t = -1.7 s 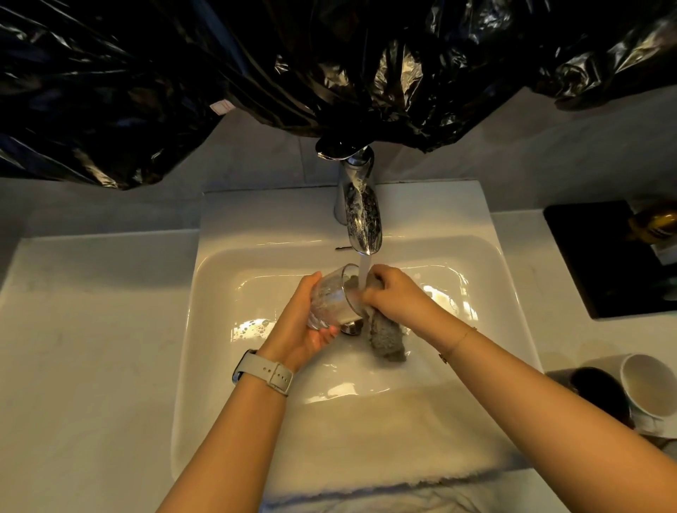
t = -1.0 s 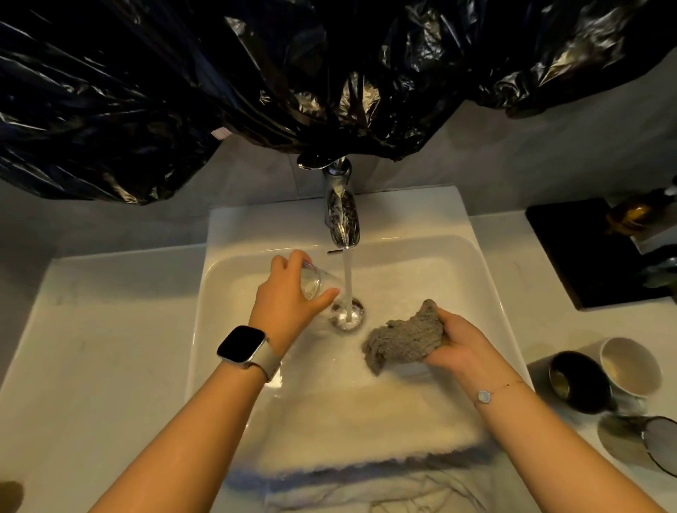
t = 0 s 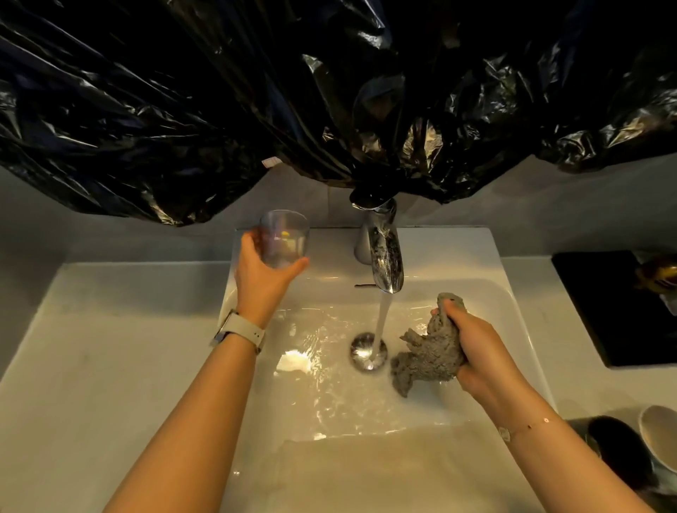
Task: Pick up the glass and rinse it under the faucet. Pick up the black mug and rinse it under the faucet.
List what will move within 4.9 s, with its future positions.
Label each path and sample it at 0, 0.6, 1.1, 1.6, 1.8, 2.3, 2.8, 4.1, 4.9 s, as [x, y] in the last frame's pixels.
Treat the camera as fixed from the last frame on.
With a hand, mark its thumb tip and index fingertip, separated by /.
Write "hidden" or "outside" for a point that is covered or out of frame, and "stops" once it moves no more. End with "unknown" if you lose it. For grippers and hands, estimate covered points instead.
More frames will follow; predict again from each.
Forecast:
clear drinking glass: [284, 239] [270, 238] stops
black mug: [613, 448] [613, 448] [613, 448] [619, 452] [626, 452] [592, 428] [366, 392] [319, 372] [380, 328]
gray cleaning cloth: [432, 350] [489, 351] outside outside outside outside [474, 352] [462, 375] [424, 333]
left hand: [309, 258]/[268, 229] [303, 277]/[257, 249] [573, 446]/[585, 422] [649, 504]/[589, 401] [664, 489]/[616, 427] [626, 468]/[589, 396] [387, 388]/[359, 348] [345, 389]/[319, 356] [397, 361]/[374, 293]
right hand: [439, 299]/[428, 310] [504, 292]/[490, 306] outside outside outside outside [510, 305]/[487, 301] [441, 383]/[453, 388] [420, 288]/[409, 292]

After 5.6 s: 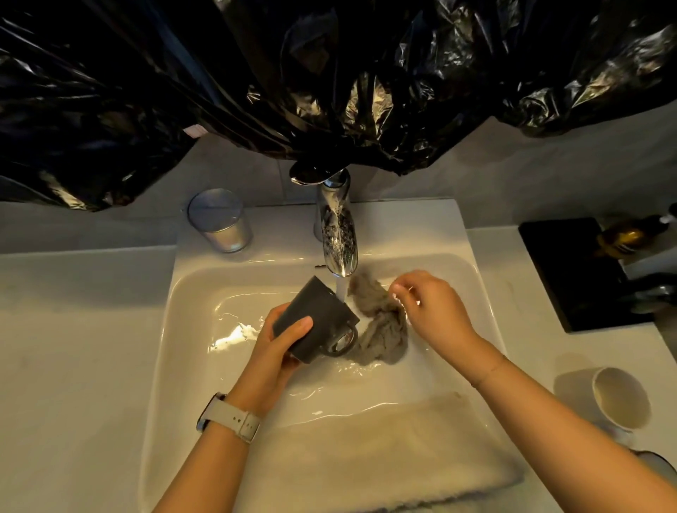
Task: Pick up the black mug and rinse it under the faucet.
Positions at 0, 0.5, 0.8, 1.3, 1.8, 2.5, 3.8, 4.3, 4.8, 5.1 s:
black mug: [316, 320] [303, 327] [301, 328] [311, 328] [320, 326] [324, 324] [322, 321] stops
gray cleaning cloth: [380, 320] [362, 311] [369, 323] [412, 301] [351, 322] [355, 321] [347, 323] [342, 314] [345, 320] [344, 322]
left hand: [311, 324]/[309, 305] [297, 330]/[296, 312] [295, 328]/[293, 313] [305, 320]/[299, 314] [321, 296]/[319, 301] [321, 280]/[319, 295] [314, 296]/[311, 295] [310, 284]/[311, 281] [309, 297]/[313, 289] [299, 292]/[312, 294]
right hand: [395, 285]/[392, 290] [381, 352]/[373, 333] [374, 319]/[378, 320] [430, 234]/[420, 243] [346, 314]/[340, 308] [329, 324]/[321, 310] [323, 295]/[320, 296] [319, 318]/[315, 304] [321, 300]/[316, 299] [317, 330]/[318, 327]

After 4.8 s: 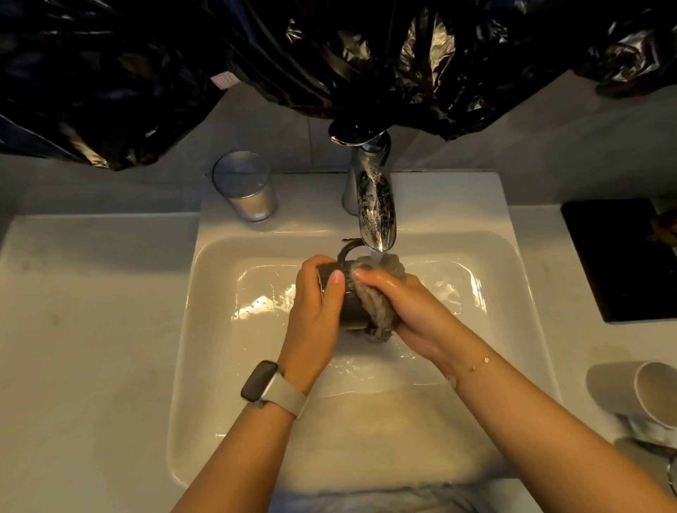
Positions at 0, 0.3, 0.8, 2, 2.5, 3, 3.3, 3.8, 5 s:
black mug: [349, 296] [348, 294] [357, 296] [349, 293] [349, 292] [335, 293] [334, 295] [329, 293] [332, 299]
gray cleaning cloth: [377, 297] [376, 300] [389, 293] [372, 308] [377, 310] [400, 312] [393, 301] [377, 310] [374, 311]
left hand: [341, 271]/[343, 264] [330, 265]/[341, 268] [343, 270]/[342, 268] [336, 259]/[335, 272] [352, 270]/[330, 263] [314, 263]/[320, 261] [325, 251]/[327, 258] [318, 246]/[321, 257] [328, 252]/[336, 267]
right hand: [352, 275]/[347, 274] [347, 307]/[348, 304] [370, 256]/[358, 278] [351, 306]/[351, 292] [368, 280]/[358, 276] [416, 285]/[396, 282] [385, 283]/[366, 268] [350, 267]/[346, 270] [361, 275]/[349, 272]

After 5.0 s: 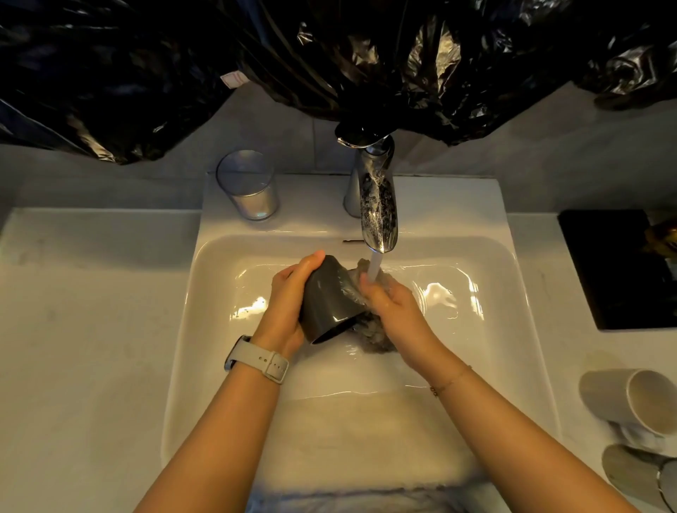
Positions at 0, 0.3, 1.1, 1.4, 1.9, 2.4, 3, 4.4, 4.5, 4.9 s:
black mug: [331, 299] [337, 296] [324, 284] [323, 285] [331, 289] [334, 300] [327, 307] [323, 297] [317, 296] [318, 299]
gray cleaning cloth: [372, 312] [374, 313] [369, 314] [365, 317] [363, 328] [378, 304] [360, 301] [370, 290] [366, 295] [369, 314]
left hand: [329, 252]/[337, 267] [325, 248]/[342, 266] [330, 295]/[314, 262] [329, 295]/[317, 265] [321, 273]/[317, 276] [341, 276]/[330, 270] [331, 276]/[318, 279] [300, 268]/[319, 276] [298, 267]/[318, 275] [303, 270]/[317, 278]
right hand: [361, 276]/[349, 272] [361, 263]/[351, 267] [356, 283]/[343, 282] [360, 276]/[342, 282] [370, 298]/[351, 302] [378, 289]/[366, 279] [353, 282]/[348, 275] [370, 275]/[365, 271] [361, 289]/[356, 288] [364, 292]/[359, 289]

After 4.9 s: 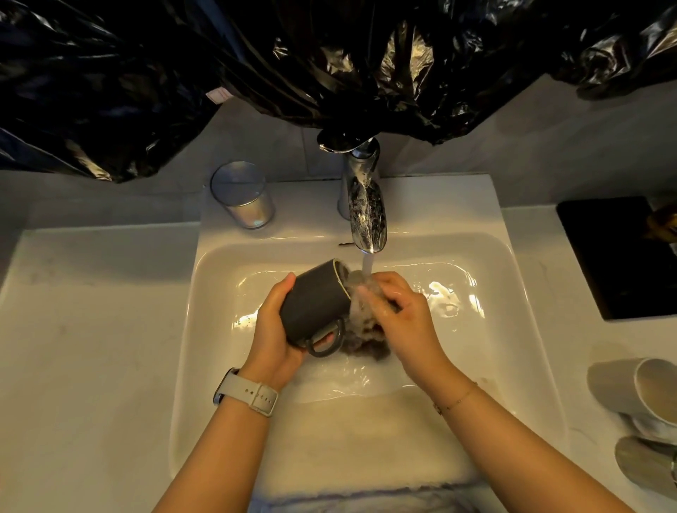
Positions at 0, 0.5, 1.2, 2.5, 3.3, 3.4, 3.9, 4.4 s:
black mug: [315, 303] [334, 300] [343, 296] [345, 307] [329, 296] [328, 299] [337, 304] [350, 323]
gray cleaning cloth: [365, 314] [366, 292] [365, 336] [415, 307] [352, 311] [361, 308] [360, 320] [405, 266]
left hand: [298, 275]/[313, 282] [347, 290]/[325, 268] [353, 292]/[333, 262] [313, 291]/[305, 321] [317, 270]/[305, 293] [305, 269]/[290, 290] [328, 277]/[314, 297] [322, 301]/[308, 323]
right hand: [360, 293]/[354, 291] [346, 253]/[343, 259] [340, 254]/[337, 264] [386, 293]/[389, 281] [329, 315]/[332, 307] [339, 322]/[341, 307] [342, 311]/[345, 300] [392, 249]/[391, 236]

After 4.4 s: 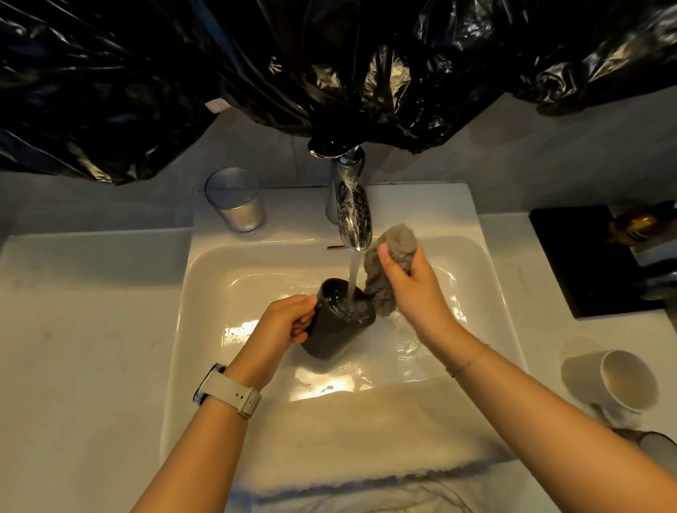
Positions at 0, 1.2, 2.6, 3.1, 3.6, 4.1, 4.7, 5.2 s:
black mug: [338, 319] [316, 293] [316, 303] [330, 288] [324, 283] [328, 296] [345, 288] [343, 317]
gray cleaning cloth: [389, 264] [344, 303] [334, 297] [347, 282] [356, 322] [379, 300] [372, 329] [365, 368]
left hand: [312, 300]/[299, 319] [301, 285]/[294, 310] [295, 268]/[322, 285] [311, 267]/[334, 282] [327, 277]/[307, 259] [323, 274]/[316, 272] [313, 260]/[321, 263] [326, 295]/[328, 289]
right hand: [377, 249]/[376, 237] [318, 293]/[332, 302] [328, 290]/[339, 288] [357, 296]/[354, 287] [346, 298]/[345, 315] [369, 317]/[376, 287] [364, 325]/[364, 307] [352, 325]/[352, 332]

